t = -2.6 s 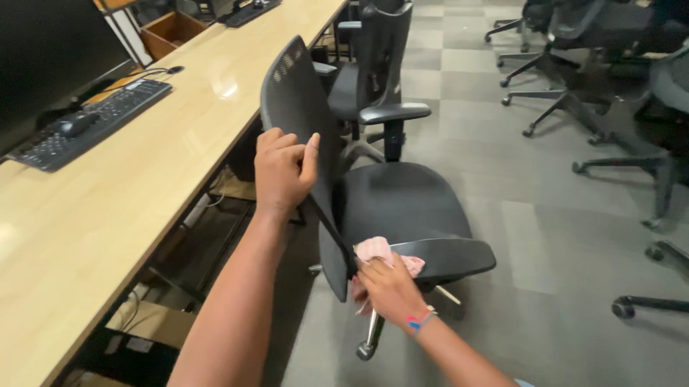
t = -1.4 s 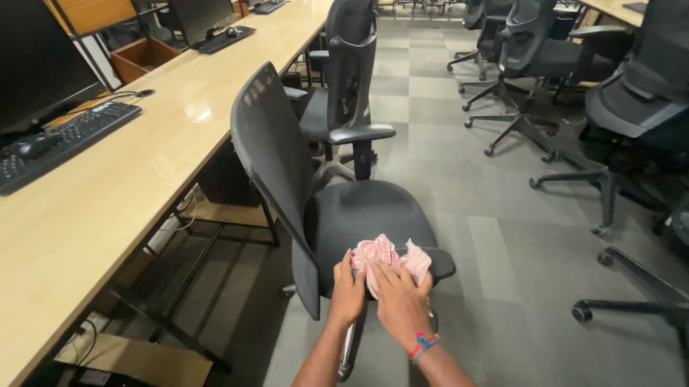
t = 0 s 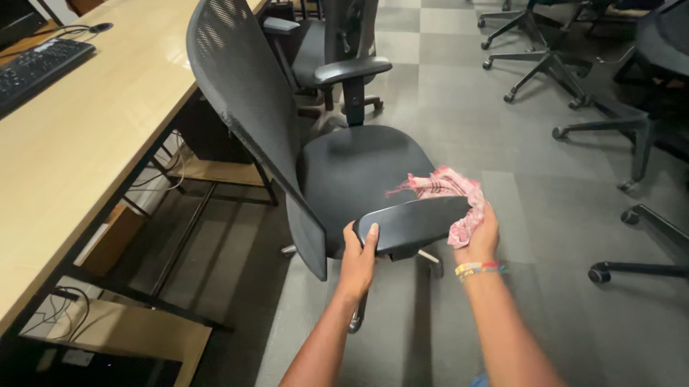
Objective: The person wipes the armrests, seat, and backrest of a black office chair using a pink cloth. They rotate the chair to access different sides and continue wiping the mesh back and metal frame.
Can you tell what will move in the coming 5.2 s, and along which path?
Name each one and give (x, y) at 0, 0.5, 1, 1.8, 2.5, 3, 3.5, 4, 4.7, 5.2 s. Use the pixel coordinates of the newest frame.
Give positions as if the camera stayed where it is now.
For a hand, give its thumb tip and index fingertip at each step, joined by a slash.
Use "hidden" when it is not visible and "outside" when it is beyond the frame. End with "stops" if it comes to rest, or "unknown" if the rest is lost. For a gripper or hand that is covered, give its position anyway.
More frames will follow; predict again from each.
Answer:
pink checked cloth: (458, 196) (439, 253) (433, 255) (455, 238) (409, 215) (428, 211) (404, 229) (441, 208) (401, 249) (316, 254)
left hand: (374, 227)/(359, 220) (373, 225)/(357, 219) (377, 224)/(359, 220) (377, 227)/(385, 224) (347, 228)/(354, 222) (329, 231)/(348, 231) (338, 244)/(351, 241) (338, 243)/(351, 238) (339, 235)/(351, 232) (309, 242)/(318, 245)
right hand: (477, 193)/(465, 193) (468, 229)/(460, 229) (448, 226)/(444, 226) (466, 198)/(451, 191) (380, 241)/(375, 212) (403, 213)/(403, 197) (331, 223)/(340, 232) (459, 220)/(453, 203) (413, 244)/(401, 238) (383, 237)/(386, 230)

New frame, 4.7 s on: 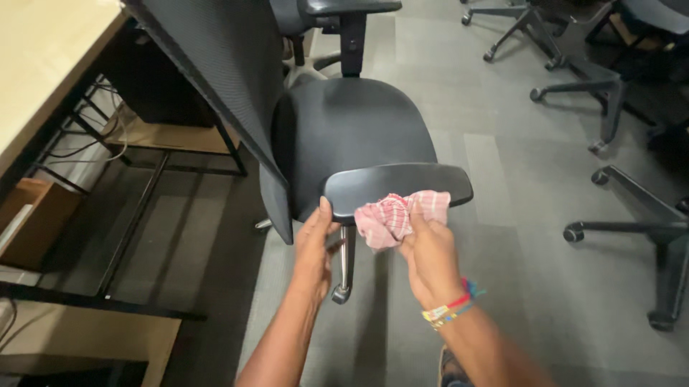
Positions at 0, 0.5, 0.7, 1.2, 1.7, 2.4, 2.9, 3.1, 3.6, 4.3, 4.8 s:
pink checked cloth: (398, 216) (300, 224) (306, 184) (346, 225) (352, 232) (360, 228) (385, 228) (371, 233) (426, 221) (399, 228) (375, 228)
left hand: (328, 202)/(341, 199) (290, 211)/(301, 214) (292, 200)/(305, 180) (312, 169)/(357, 174) (339, 183)/(357, 190) (323, 228)/(341, 229) (337, 200)/(324, 188) (337, 203)/(326, 189) (340, 203)/(328, 184) (340, 201)/(327, 183) (368, 236)/(366, 219)
right hand: (412, 210)/(398, 203) (383, 202)/(386, 194) (373, 202)/(387, 163) (377, 210)/(390, 167) (380, 209)/(395, 168) (357, 221)/(344, 219) (388, 219)/(390, 210) (376, 220)/(375, 212) (412, 217)/(408, 213) (405, 232)/(408, 219) (365, 243)/(371, 228)

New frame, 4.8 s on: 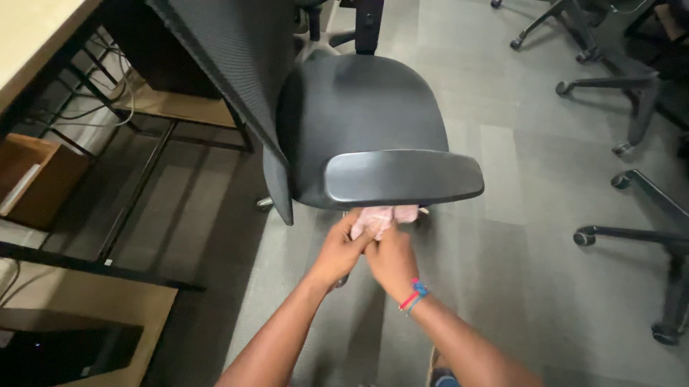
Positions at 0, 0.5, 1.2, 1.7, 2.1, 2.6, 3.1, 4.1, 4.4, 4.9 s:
pink checked cloth: (380, 219) (309, 158) (390, 170) (379, 165) (468, 182) (387, 238) (368, 237) (376, 244) (365, 251) (341, 226)
left hand: (371, 227)/(371, 209) (291, 164)/(299, 143) (348, 186)/(343, 166) (345, 185)/(335, 167) (354, 188)/(343, 168) (389, 244)/(386, 231) (370, 227)/(380, 227) (374, 234)/(375, 230) (354, 219)/(361, 214) (324, 193)/(337, 189)
right hand: (368, 234)/(375, 218) (383, 212)/(381, 206) (396, 152)/(402, 160) (382, 141)/(400, 152) (494, 171)/(491, 157) (395, 232)/(397, 223) (378, 252)/(372, 233) (392, 237)/(392, 228) (375, 250)/(370, 235) (383, 231)/(382, 217)

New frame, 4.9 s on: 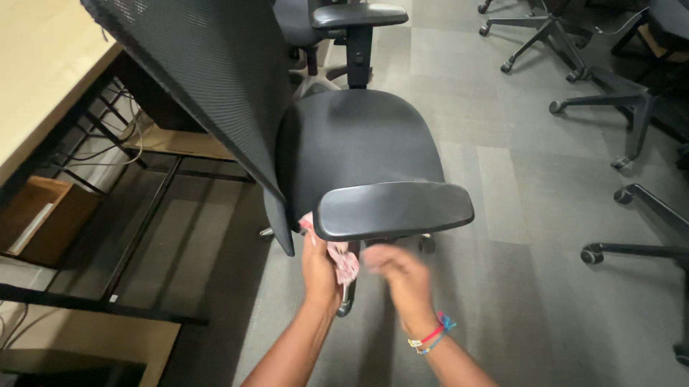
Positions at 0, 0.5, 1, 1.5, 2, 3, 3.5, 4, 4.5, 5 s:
pink checked cloth: (338, 256) (384, 252) (382, 249) (367, 245) (397, 248) (397, 246) (390, 247) (403, 245) (405, 248) (392, 248)
left hand: (320, 224)/(333, 219) (357, 235)/(358, 228) (357, 243)/(354, 235) (361, 251)/(359, 249) (315, 221)/(339, 225) (318, 224)/(337, 233) (318, 223)/(338, 231) stops
right hand: (380, 259)/(380, 244) (431, 237)/(408, 220) (425, 235)/(406, 218) (378, 254)/(375, 241) (402, 243)/(416, 234) (400, 241)/(400, 227) (383, 247)/(397, 236) (405, 250)/(408, 235) (404, 253)/(402, 245) (384, 250)/(387, 237)

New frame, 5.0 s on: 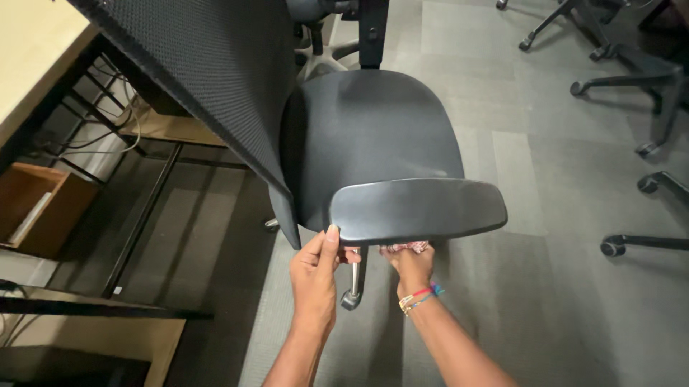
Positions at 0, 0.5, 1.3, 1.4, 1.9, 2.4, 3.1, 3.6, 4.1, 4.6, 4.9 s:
pink checked cloth: (405, 248) (399, 251) (368, 256) (381, 261) (387, 258) (377, 260) (379, 216) (381, 178) (400, 259) (381, 255) (382, 258)
left hand: (333, 230)/(355, 237) (359, 244)/(358, 232) (346, 225)/(357, 226) (349, 227)/(367, 226) (365, 231)/(366, 226) (368, 226)/(377, 238) (360, 255)/(363, 241) (343, 244)/(325, 207) (344, 242)/(323, 205) (351, 249)/(331, 210) (354, 253)/(335, 214)
right hand: (397, 250)/(400, 236) (391, 253)/(391, 232) (394, 282)/(391, 275) (407, 274)/(403, 271) (405, 281)/(426, 222) (419, 277)/(425, 227) (458, 185)/(432, 173) (433, 182)/(424, 184) (423, 232)/(410, 229) (374, 247)/(375, 239) (386, 249)/(387, 238)

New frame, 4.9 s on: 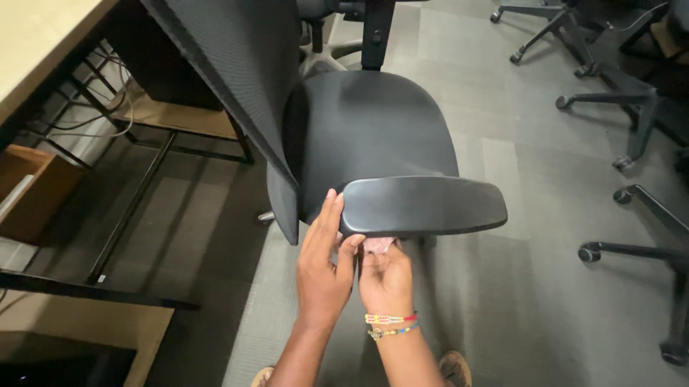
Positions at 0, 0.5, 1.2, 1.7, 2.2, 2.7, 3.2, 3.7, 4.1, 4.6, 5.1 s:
pink checked cloth: (378, 245) (394, 252) (394, 271) (356, 260) (370, 277) (375, 260) (462, 235) (381, 251) (418, 239) (403, 245) (379, 243)
black mesh-back office chair: (353, 129) (349, 127) (349, 128) (349, 128) (349, 128) (349, 128) (342, 128) stops
left hand: (354, 234)/(337, 196) (354, 238)/(344, 196) (366, 266)/(369, 260) (334, 244)/(355, 233) (346, 246)/(350, 241) (355, 245)/(370, 245) (362, 226)/(365, 218) (346, 221)/(356, 215) (347, 226)/(353, 229) stops
right hand: (381, 237)/(383, 226) (396, 251)/(393, 241) (426, 248)/(404, 245) (391, 259)/(378, 251) (386, 264)/(376, 249) (375, 268)/(390, 240) (483, 211)/(472, 196) (426, 180)/(423, 176) (426, 209)/(418, 204) (398, 252)/(421, 224) (383, 251)/(393, 230)

